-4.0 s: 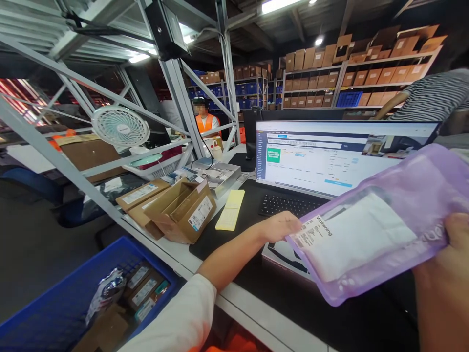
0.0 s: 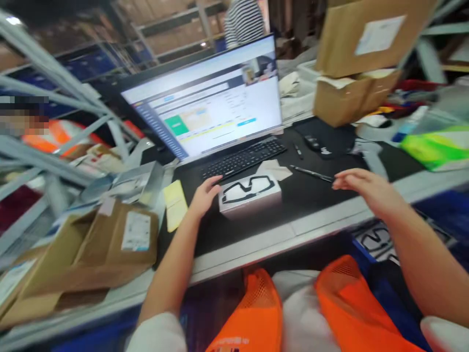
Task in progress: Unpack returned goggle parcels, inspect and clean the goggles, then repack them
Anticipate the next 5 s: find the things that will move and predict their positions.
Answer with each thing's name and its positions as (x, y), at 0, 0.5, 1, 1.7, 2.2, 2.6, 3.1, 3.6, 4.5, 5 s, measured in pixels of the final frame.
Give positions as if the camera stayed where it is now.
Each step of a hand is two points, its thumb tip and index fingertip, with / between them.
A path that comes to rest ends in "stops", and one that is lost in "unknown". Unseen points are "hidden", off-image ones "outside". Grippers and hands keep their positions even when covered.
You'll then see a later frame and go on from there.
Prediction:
silver goggle box sleeve: (249, 193) (250, 191) (225, 189) (231, 189) (233, 185) (232, 188) (234, 185) (221, 186) (181, 182) (159, 170)
silver inner box tray: hidden hidden hidden hidden hidden hidden (267, 183) (256, 190) (232, 194) (252, 196)
black goggle case: hidden hidden hidden hidden hidden hidden hidden (256, 189) (232, 191) (253, 191)
left hand: (222, 183)/(223, 177) (231, 212)/(220, 179) (187, 186)/(205, 180) (201, 200)/(192, 176) (188, 202)/(178, 173) (190, 205)/(176, 176) (182, 187)/(202, 184) (190, 189)/(193, 183) (127, 191)/(134, 193) (48, 202)/(91, 189)
right hand: (344, 174)/(339, 176) (268, 165)/(272, 175) (255, 185)/(250, 175) (257, 180)/(266, 187) (263, 177)/(271, 186) (270, 180)/(260, 157) (261, 172)/(261, 160) (248, 201)/(250, 174) (247, 206)/(238, 178) (271, 209)/(266, 170)

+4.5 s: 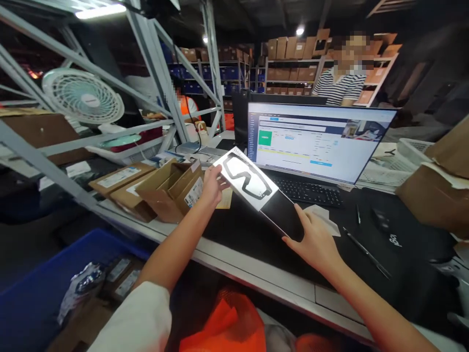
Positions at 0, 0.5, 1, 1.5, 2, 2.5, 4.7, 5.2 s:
silver goggle box sleeve: (245, 179) (243, 163) (197, 203) (187, 203) (189, 204) (189, 204) (183, 201) (187, 195)
silver inner box tray: (282, 215) (294, 230) (313, 240) (297, 241) stops
black goggle case: (282, 212) (305, 226) (321, 236) hidden hidden hidden hidden (316, 234)
left hand: (221, 166)/(219, 168) (195, 150)/(207, 153) (203, 210)/(179, 196) (197, 207)/(172, 195) (175, 247)/(168, 241) (227, 247)/(230, 248) (203, 224)/(192, 215) unknown
right hand: (287, 234)/(295, 205) (314, 254)/(331, 217) (329, 258)/(337, 226) (237, 218)/(239, 208) (225, 204)/(230, 204) (225, 200)/(228, 197) unknown

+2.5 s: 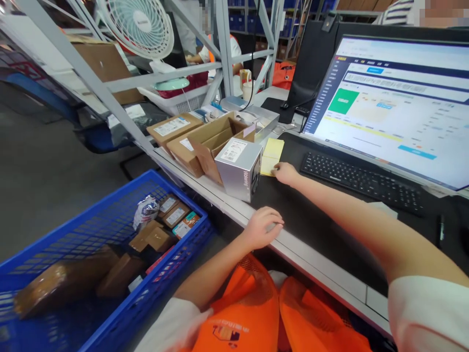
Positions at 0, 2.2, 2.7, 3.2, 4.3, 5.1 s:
silver goggle box sleeve: (240, 168) (239, 165) (243, 159) (246, 155) stops
silver inner box tray: (445, 274) (445, 274) (445, 274) outside (411, 210) (384, 210)
black goggle case: hidden hidden (386, 238) (385, 235) hidden (357, 250)
left hand: (282, 225)/(283, 225) (260, 195)/(254, 184) unknown

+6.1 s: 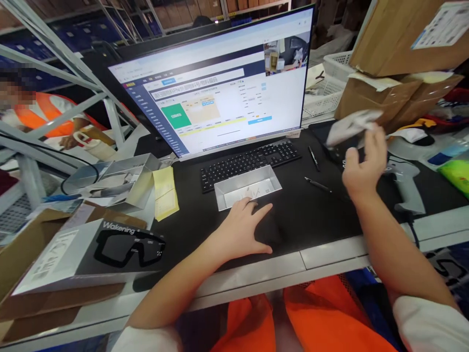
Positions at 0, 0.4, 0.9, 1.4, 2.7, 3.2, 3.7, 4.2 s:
black goggle case: (264, 227) (264, 227) (270, 230) (270, 255) (273, 246) (261, 240) (252, 241) (252, 247)
light grey cleaning cloth: (352, 126) (343, 162) (350, 161) stops
left hand: (271, 253)/(269, 205) (267, 251)/(268, 202) (271, 252)/(276, 205) (295, 241)/(292, 213) (276, 227)/(288, 209) (220, 242)/(243, 219) (238, 223)/(245, 227) (248, 265)/(248, 218)
right hand: (339, 153)/(344, 136) (354, 151)/(359, 144) (283, 227)/(280, 227) (280, 228)/(287, 240) (271, 231)/(282, 232) (285, 252)/(300, 255) (257, 239)/(264, 246) (256, 238)/(258, 238)

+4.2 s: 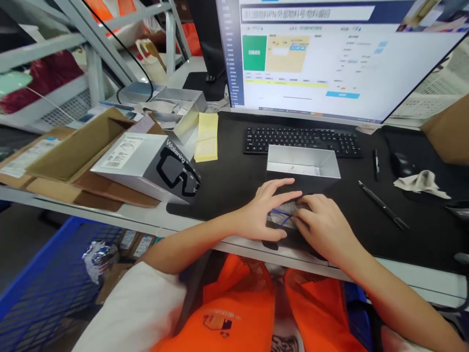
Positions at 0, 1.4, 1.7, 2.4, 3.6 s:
black goggle case: (292, 223) (304, 223) (303, 225) (294, 209) (299, 220)
grey pouch with blue drawstring: (284, 214) hidden hidden (292, 218) (298, 223)
left hand: (286, 236)/(304, 194) (284, 214)/(295, 206) (273, 212)/(279, 220) (283, 222)/(280, 219) (287, 222)/(286, 218)

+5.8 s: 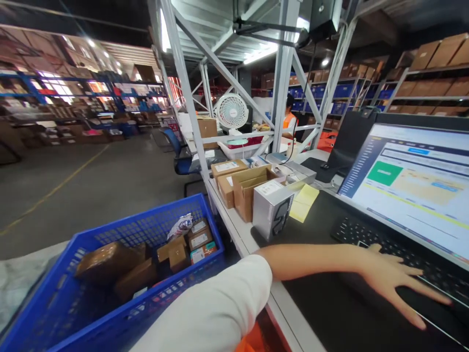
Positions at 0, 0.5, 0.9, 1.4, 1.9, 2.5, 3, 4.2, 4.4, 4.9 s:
grey pouch with blue drawstring: hidden hidden outside (427, 314) outside outside outside (456, 331) outside outside

